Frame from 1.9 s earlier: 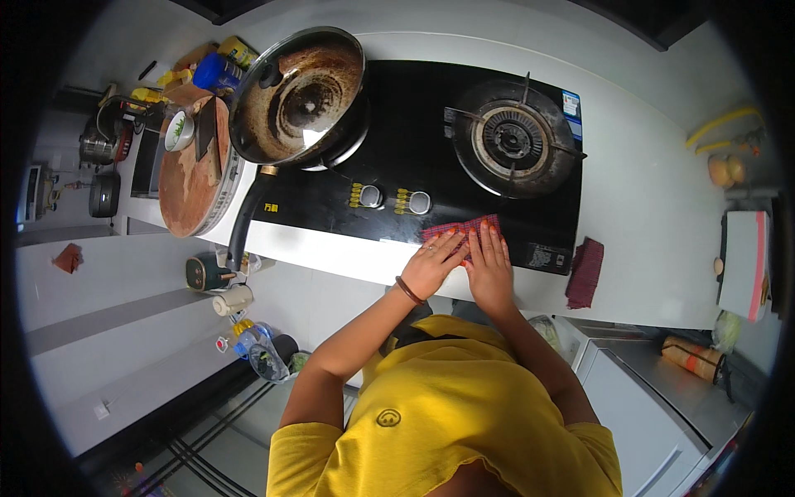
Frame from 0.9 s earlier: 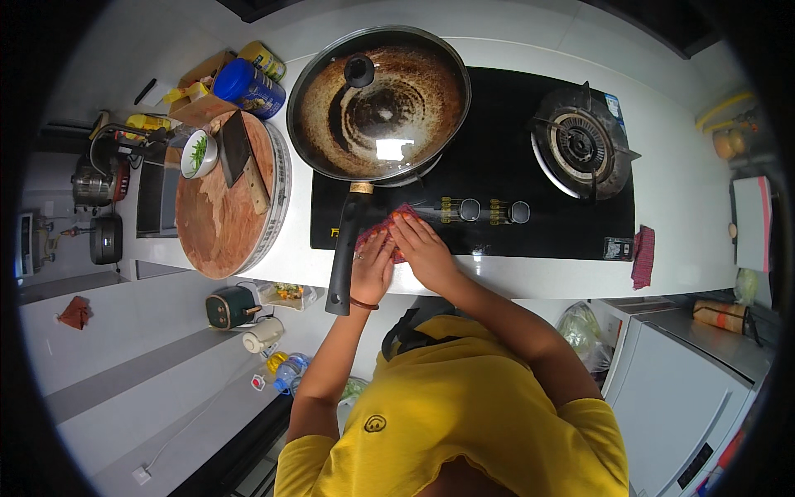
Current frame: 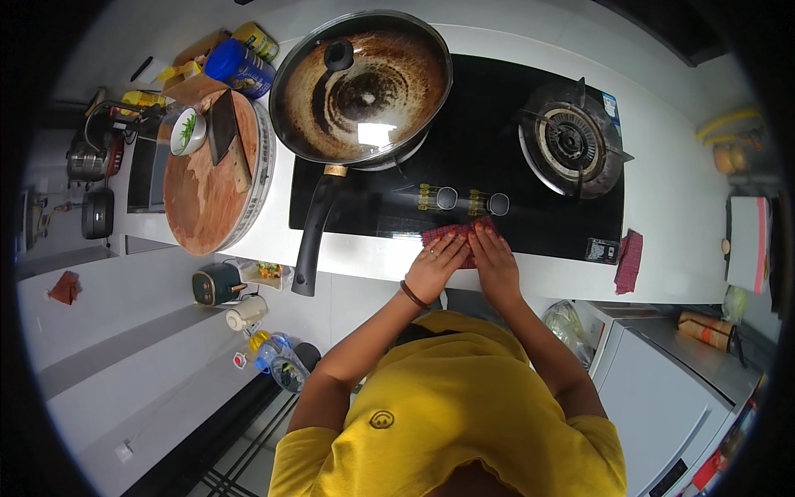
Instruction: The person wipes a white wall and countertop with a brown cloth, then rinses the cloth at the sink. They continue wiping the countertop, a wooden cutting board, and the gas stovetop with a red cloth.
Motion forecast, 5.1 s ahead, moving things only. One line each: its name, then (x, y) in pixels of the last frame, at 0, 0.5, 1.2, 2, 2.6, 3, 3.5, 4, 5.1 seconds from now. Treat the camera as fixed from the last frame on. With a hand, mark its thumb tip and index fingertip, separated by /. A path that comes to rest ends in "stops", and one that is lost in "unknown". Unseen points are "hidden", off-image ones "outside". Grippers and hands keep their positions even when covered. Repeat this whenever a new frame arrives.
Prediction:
red cloth: (460, 239) (415, 239) (493, 270) (406, 242) (461, 212) (464, 195) (467, 183) (453, 160) (432, 172)
left hand: (450, 263)/(466, 246) (413, 261)/(425, 247) (480, 293)/(494, 283) (396, 273)/(409, 257) (451, 259)/(453, 236) (460, 266)/(458, 234) (472, 256)/(466, 222) (455, 247)/(462, 228) (428, 207)/(424, 164)
right hand: (476, 259)/(473, 235) (441, 255)/(431, 237) (506, 292)/(502, 274) (430, 264)/(417, 245) (459, 238)/(460, 209) (459, 214)/(458, 182) (470, 210)/(465, 183) (463, 171)/(449, 152) (457, 179)/(433, 167)

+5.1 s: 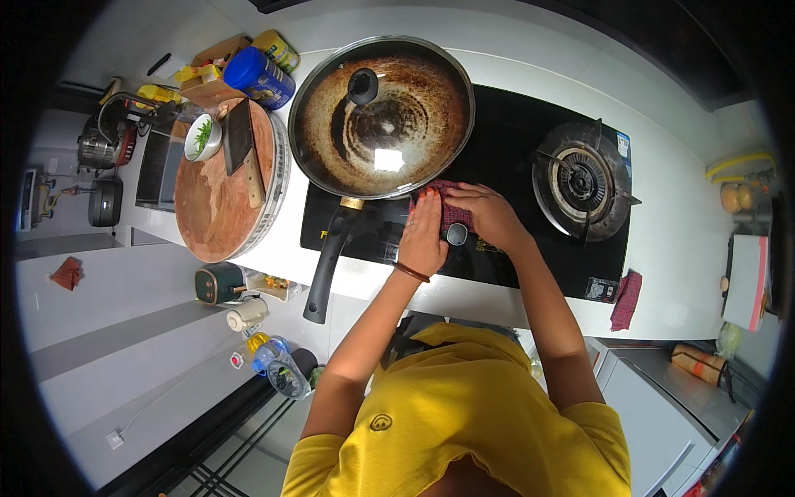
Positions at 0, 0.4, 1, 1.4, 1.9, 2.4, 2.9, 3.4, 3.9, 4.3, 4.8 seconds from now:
red cloth: (445, 204) (442, 198) (429, 202) (418, 209) (380, 230) (389, 214) (386, 208) (394, 229) (388, 226) (385, 212) (387, 219)
left hand: (438, 236)/(437, 195) (439, 232)/(441, 200) (437, 248)/(428, 216) (419, 249)/(413, 221) (381, 274)/(369, 243) (386, 245)/(379, 216) (388, 230)/(379, 202) (400, 264)/(392, 233) (396, 259)/(387, 229) (386, 234)/(378, 205) (393, 250)/(385, 218)
right hand: (468, 213)/(446, 199) (445, 223)/(450, 198) (434, 232)/(433, 201) (411, 245)/(421, 206) (378, 270)/(380, 233) (388, 247)/(390, 217) (384, 234)/(387, 204) (401, 266)/(401, 236) (387, 268)/(396, 229) (375, 245)/(385, 207) (388, 259)/(396, 222)

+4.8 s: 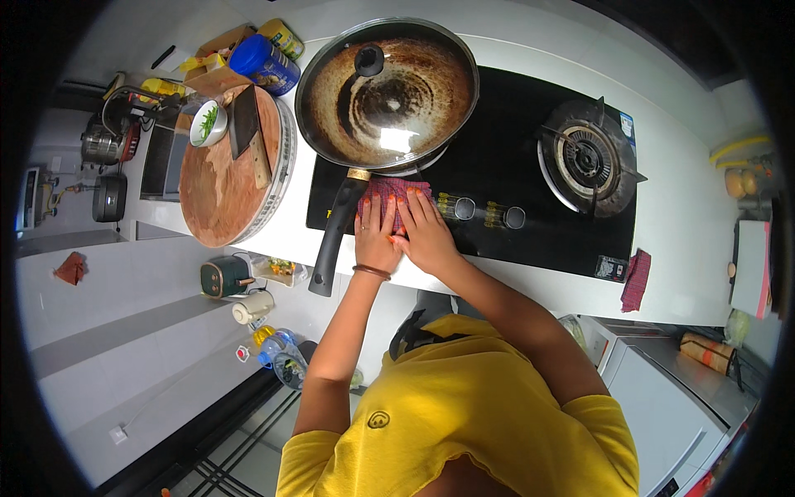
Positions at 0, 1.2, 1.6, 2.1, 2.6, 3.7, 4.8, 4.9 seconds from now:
red cloth: (394, 199) (433, 241) (420, 235) (450, 199) (446, 222) (481, 222) (505, 212) (506, 211)
left hand: (400, 230)/(392, 198) (420, 269)/(428, 249) (417, 261)/(425, 241) (439, 228)/(454, 202) (439, 252)/(451, 229) (467, 249)/(485, 229) (494, 241)/(511, 221) (496, 235)/(512, 216)
right hand: (396, 238)/(403, 201) (445, 273)/(441, 248) (443, 261)/(433, 238) (469, 221)/(465, 199) (466, 247)/(462, 226) (500, 243)/(497, 223) (525, 247)/(520, 221) (526, 243)/(521, 217)

